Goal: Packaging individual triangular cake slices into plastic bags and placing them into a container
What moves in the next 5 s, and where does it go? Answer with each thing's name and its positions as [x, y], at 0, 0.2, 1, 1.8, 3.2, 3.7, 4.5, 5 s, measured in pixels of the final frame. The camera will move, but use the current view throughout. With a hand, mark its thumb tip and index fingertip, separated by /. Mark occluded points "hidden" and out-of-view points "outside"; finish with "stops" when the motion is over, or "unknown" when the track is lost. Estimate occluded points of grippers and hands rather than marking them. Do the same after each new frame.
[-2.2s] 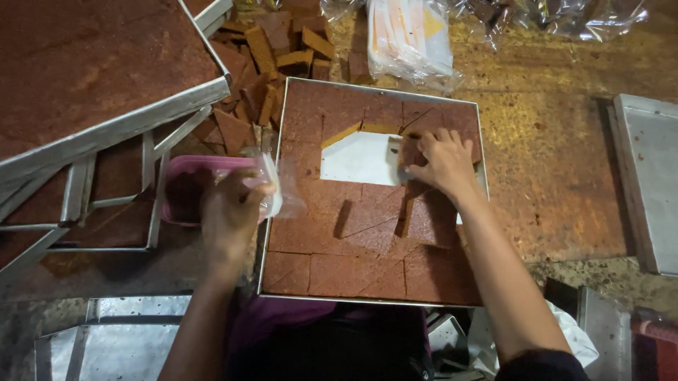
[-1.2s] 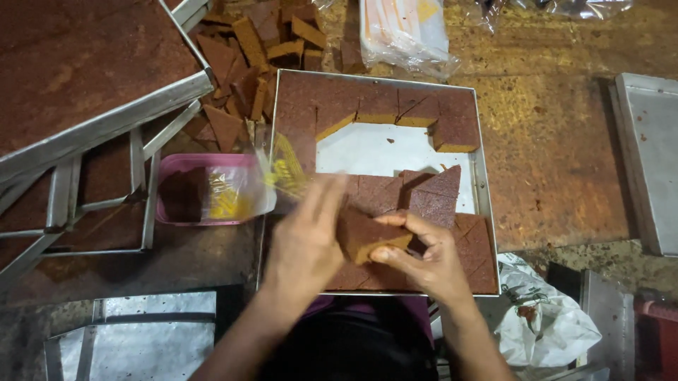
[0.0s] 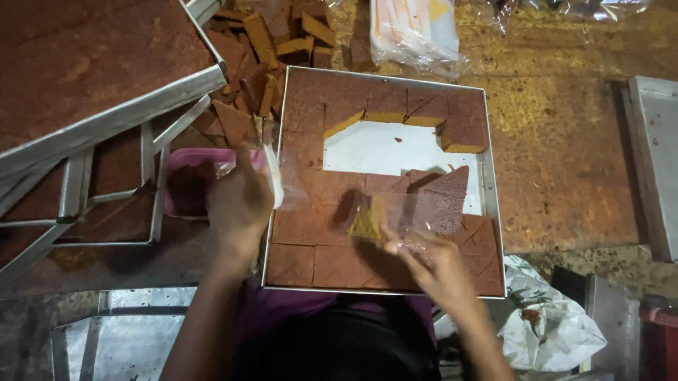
triangular brown cake slice: [370, 219] [429, 202] hidden hidden hidden hidden hidden hidden
triangular brown cake slice: [457, 131] [457, 131] [476, 114] [374, 172] hidden hidden hidden hidden
triangular brown cake slice: [468, 142] [468, 142] [468, 142] [468, 142] [484, 129] [401, 196] hidden hidden
clear plastic bag with yellow label: [387, 219] [440, 203] hidden hidden hidden hidden hidden hidden
clear plastic bag with yellow label: hidden hidden hidden [236, 189] hidden [342, 169] hidden hidden
left hand: [257, 167]/[254, 153] [261, 146]/[264, 177] [257, 176]/[264, 160] [402, 228]/[423, 190] [281, 175]/[291, 158] [374, 222]/[387, 163] [259, 172]/[258, 153] [264, 168]/[268, 174]
right hand: [394, 250]/[380, 235] [514, 207]/[501, 186] [456, 127]/[475, 127] [401, 215]/[395, 200] [482, 142]/[500, 120] [394, 211]/[414, 199] [481, 127]/[506, 102] [368, 236]/[374, 207]

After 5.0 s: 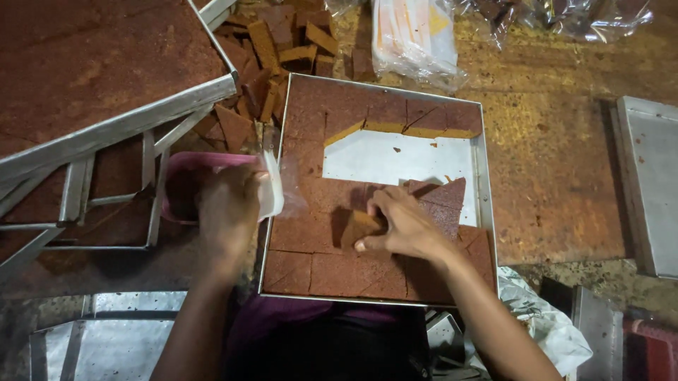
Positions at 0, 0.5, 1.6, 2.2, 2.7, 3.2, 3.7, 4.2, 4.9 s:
triangular brown cake slice: [360, 228] [381, 225] [408, 237] hidden hidden hidden hidden hidden hidden
triangular brown cake slice: [380, 238] [380, 238] [380, 238] [371, 232] [386, 215] [374, 188] [395, 263] hidden hidden
clear plastic bag with yellow label: hidden [292, 158] [410, 229] hidden hidden hidden hidden hidden hidden
clear plastic bag with yellow label: hidden hidden hidden hidden [308, 173] [360, 182] [395, 258] hidden hidden
left hand: [264, 175]/[268, 182] [316, 221]/[326, 169] [305, 190]/[315, 176] [259, 180]/[265, 181] [345, 237]/[358, 181] [380, 241]/[399, 193] [393, 260]/[404, 244] [270, 183]/[259, 176] [263, 181]/[267, 180]
right hand: [366, 246]/[372, 217] [394, 245]/[394, 206] [425, 213]/[412, 219] [374, 253]/[375, 230] [394, 229]/[415, 209] [385, 226]/[389, 224] [408, 268]/[411, 274] [452, 205]/[446, 183] [449, 223]/[455, 198]

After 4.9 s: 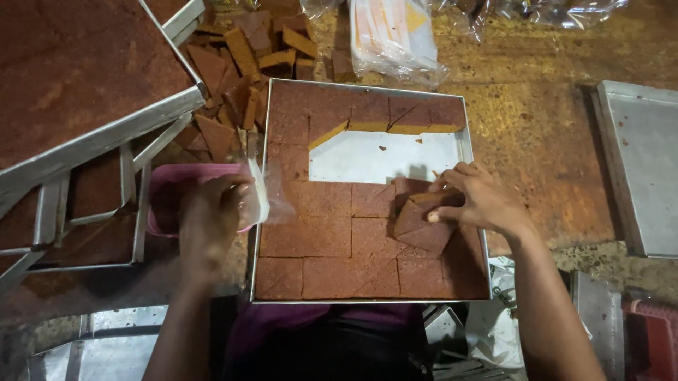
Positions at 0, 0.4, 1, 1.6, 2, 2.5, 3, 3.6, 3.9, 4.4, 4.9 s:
triangular brown cake slice: [424, 208] [415, 215] [375, 207] stops
triangular brown cake slice: hidden hidden hidden [439, 181] [377, 230] [355, 196] [355, 216] hidden hidden hidden hidden
triangular brown cake slice: [409, 186] [409, 186] [409, 186] [409, 186] [409, 186] [409, 186] [409, 186] [409, 186] [378, 170] [398, 169] [405, 180]
clear plastic bag with yellow label: hidden hidden hidden [221, 192] [308, 172] [335, 178] [344, 215] hidden hidden hidden hidden
clear plastic bag with yellow label: hidden hidden hidden hidden [216, 208] [216, 208] [216, 208] [238, 190] [249, 181] [268, 166] [315, 197]
left hand: [247, 191]/[251, 190] [236, 179]/[232, 177] [236, 200]/[255, 183] [242, 193]/[258, 190] [329, 241]/[346, 187] [378, 249]/[396, 214] [373, 262]/[403, 241] [233, 174]/[245, 201] [243, 196]/[256, 194] [296, 208]/[318, 195] [341, 239]/[361, 213]
right hand: [437, 220]/[441, 195] [432, 224]/[432, 193] [403, 198]/[403, 198] [464, 175]/[463, 166] [393, 239]/[400, 211] [376, 238]/[384, 224] [412, 253]/[381, 253] [388, 160]/[390, 131] [365, 185]/[372, 175] [386, 176]/[414, 154] [409, 166]/[410, 163]

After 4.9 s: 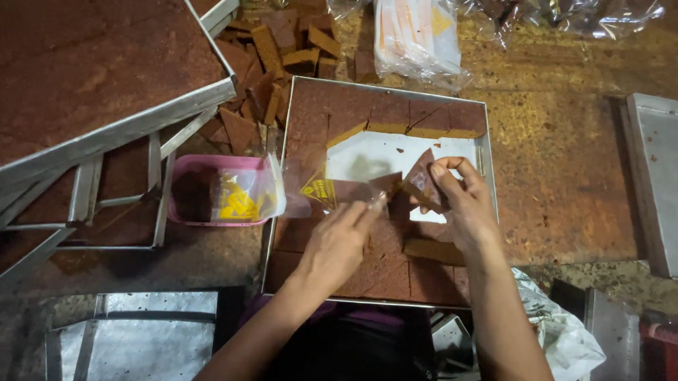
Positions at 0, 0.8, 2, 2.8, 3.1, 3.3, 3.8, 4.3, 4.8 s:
triangular brown cake slice: [387, 187] [387, 187] [387, 187] [419, 215] [397, 228] [403, 230] [423, 249] [407, 233] [397, 216]
triangular brown cake slice: [424, 182] [376, 178] hidden hidden hidden hidden hidden hidden hidden
clear plastic bag with yellow label: [334, 193] [359, 167] hidden hidden hidden hidden hidden hidden hidden
clear plastic bag with yellow label: [238, 196] [238, 196] hidden hidden [264, 178] [292, 182] [322, 198] [339, 195] [376, 204]
left hand: [356, 237]/[378, 212] [390, 237]/[408, 203] [265, 188]/[264, 174] [266, 180]/[266, 181] [289, 192]/[298, 184] [328, 205]/[334, 193] [331, 212]/[349, 198] [359, 240]/[376, 195] [388, 265]/[415, 229]
right hand: [431, 167]/[431, 165] [388, 222]/[379, 206] [361, 124]/[377, 117] [404, 221]/[414, 199] [406, 240]/[412, 220] [409, 243]/[416, 220] [415, 262]/[427, 244] [399, 242]/[410, 233] [399, 242]/[406, 237]

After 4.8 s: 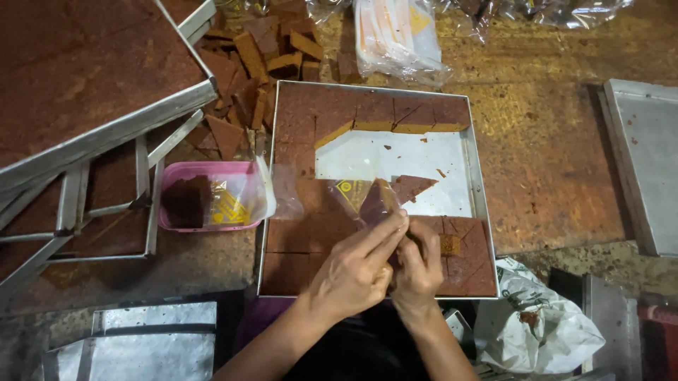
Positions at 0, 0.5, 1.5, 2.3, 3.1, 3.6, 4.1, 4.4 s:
triangular brown cake slice: [448, 244] [448, 244] [448, 244] [448, 244] [430, 239] [402, 227] [388, 231] [401, 218]
triangular brown cake slice: [379, 203] [383, 228] [396, 275] [468, 105] hidden hidden hidden hidden
clear plastic bag with yellow label: [364, 199] [383, 229] [394, 271] [480, 96] hidden hidden hidden hidden
clear plastic bag with yellow label: [230, 203] [230, 203] [230, 203] [230, 203] [258, 185] [277, 173] [321, 185] [363, 197]
left hand: [381, 259]/[404, 220] [349, 223]/[360, 206] [220, 206]/[224, 205] [281, 356]/[266, 335] [258, 174]/[250, 178] [294, 193]/[290, 178] [344, 230]/[360, 176] [374, 248]/[395, 200]
right hand: [390, 235]/[397, 230] [395, 253]/[383, 236] [403, 283]/[399, 283] [478, 100]/[471, 112] [432, 258]/[435, 225] [428, 251]/[420, 207] [401, 250]/[398, 224] [395, 231]/[407, 215]

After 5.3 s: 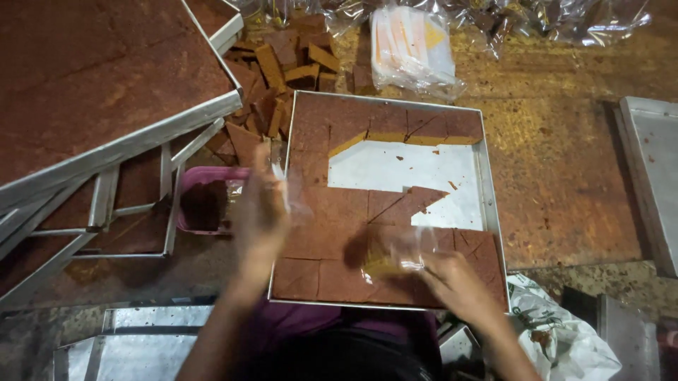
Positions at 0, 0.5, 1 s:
triangular brown cake slice: [425, 198] [425, 198] [444, 190]
left hand: [281, 187]/[278, 166] [270, 191]/[261, 193] [274, 202]/[281, 193]
right hand: [423, 275]/[407, 269] [448, 198]/[431, 163] [450, 203]/[444, 180]

